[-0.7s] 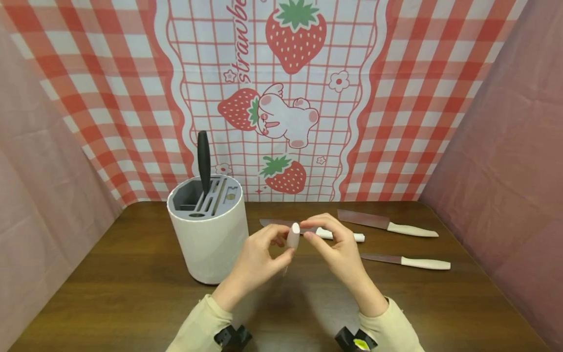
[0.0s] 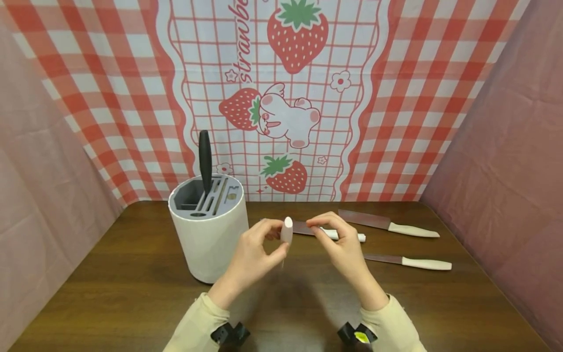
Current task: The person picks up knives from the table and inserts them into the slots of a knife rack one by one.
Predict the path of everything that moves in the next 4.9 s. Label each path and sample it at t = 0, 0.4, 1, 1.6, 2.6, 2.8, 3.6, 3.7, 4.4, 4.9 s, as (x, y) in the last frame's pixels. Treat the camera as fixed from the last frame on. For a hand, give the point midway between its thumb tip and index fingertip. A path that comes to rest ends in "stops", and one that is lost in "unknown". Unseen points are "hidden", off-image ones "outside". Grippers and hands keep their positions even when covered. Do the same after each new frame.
small pale pink knife: (286, 237) (276, 229) (259, 217) (242, 197) (210, 176) (203, 173) (193, 171) (192, 171) (194, 176) (200, 176)
left hand: (291, 235) (282, 227) (262, 211) (243, 193) (206, 171) (197, 168) (187, 167) (187, 167) (191, 170) (199, 172)
right hand: (315, 226) (316, 225) (319, 226) (320, 224) (333, 226) (334, 225) (344, 230) (346, 231) (350, 235) (351, 234)

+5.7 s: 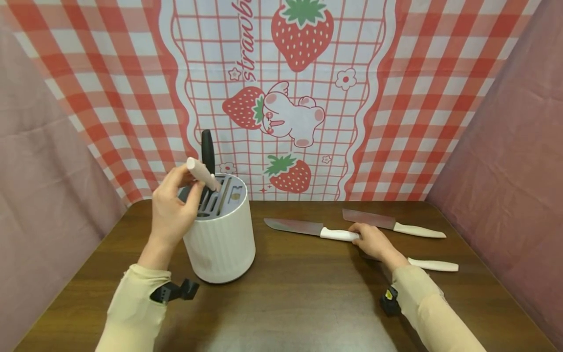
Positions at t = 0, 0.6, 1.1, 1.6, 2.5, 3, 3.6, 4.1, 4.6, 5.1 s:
small pale pink knife: (207, 177) (209, 177) (212, 177) (212, 176) (213, 175) (216, 172) (221, 168) stops
large white-handled santoku knife: (319, 231) (319, 229) (319, 225) (318, 220) (311, 214) (310, 214) stops
left hand: (208, 173) (210, 173) (214, 175) (216, 174) (219, 174) (218, 172) (220, 174) (226, 177) (234, 182) (244, 187)
right hand: (355, 235) (356, 232) (357, 225) (356, 217) (349, 203) (346, 204) (343, 203) (341, 201) (340, 198) (335, 199)

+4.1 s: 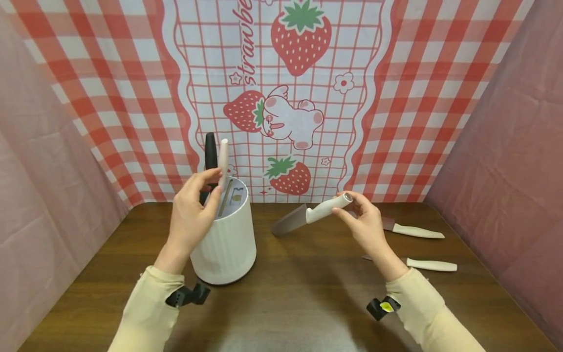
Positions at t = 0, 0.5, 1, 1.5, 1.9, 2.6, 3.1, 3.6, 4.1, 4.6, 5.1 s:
large white-handled santoku knife: (308, 215) (309, 216) (307, 218) (308, 222) (309, 225) (310, 231) (310, 237) (305, 241) (304, 243) (303, 244) (297, 243)
left hand: (227, 179) (235, 183) (245, 189) (256, 196) (265, 201) (286, 210) (303, 218) (311, 224) (312, 228) (311, 228) (306, 226)
right hand: (340, 201) (339, 199) (334, 200) (332, 199) (331, 198) (323, 196) (317, 196) (313, 200) (311, 203) (321, 202) (335, 208)

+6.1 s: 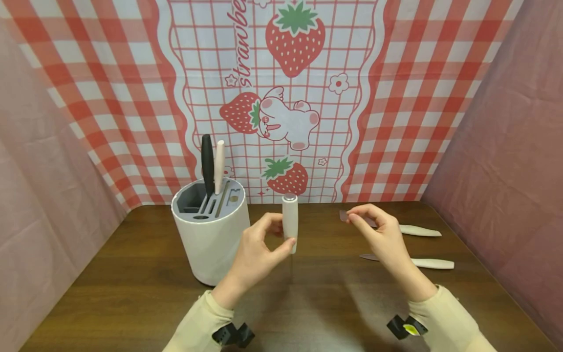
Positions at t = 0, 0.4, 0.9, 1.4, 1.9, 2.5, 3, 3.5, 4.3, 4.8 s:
large white-handled santoku knife: (291, 244) (286, 241) (271, 234) (259, 226) (244, 218) (229, 213) (211, 208) (191, 200) (162, 193) (158, 191)
left hand: (298, 230) (291, 226) (276, 221) (262, 213) (246, 207) (227, 202) (203, 197) (175, 194) (141, 189) (139, 187)
right hand: (353, 215) (359, 219) (365, 224) (377, 233) (388, 241) (394, 246) (404, 247) (409, 251) (421, 256) (425, 259)

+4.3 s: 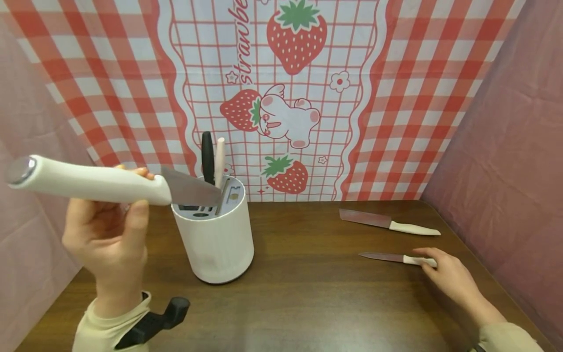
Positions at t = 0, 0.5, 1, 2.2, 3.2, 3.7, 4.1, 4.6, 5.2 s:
large white-handled santoku knife: (163, 190) (158, 187) (158, 188) (169, 171) (192, 186) (198, 194) (200, 195) stops
left hand: (141, 186) (140, 183) (140, 184) (158, 162) (192, 175) (198, 181) (202, 184) stops
right hand: (420, 254) (424, 257) (429, 262) (441, 260) (445, 265) (445, 267) (446, 267) (449, 265) (447, 258)

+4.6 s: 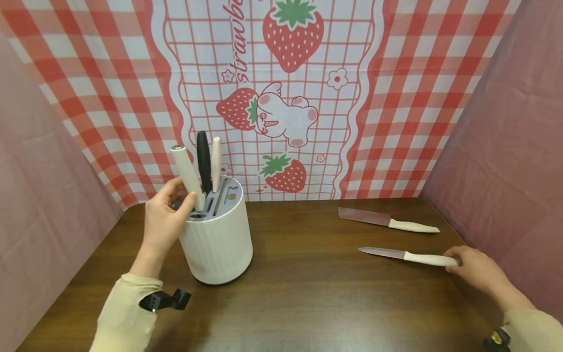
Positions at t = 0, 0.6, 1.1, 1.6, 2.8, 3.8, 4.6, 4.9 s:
slim cream-handled utility knife: (406, 255) (404, 252) (401, 248) (398, 242) (392, 229) (379, 225) stops
left hand: (201, 185) (202, 184) (204, 182) (204, 181) (193, 185) (222, 200) (243, 212) (251, 218)
right hand: (448, 261) (446, 255) (444, 248) (441, 236) (423, 216) (399, 207) (394, 201) (389, 201)

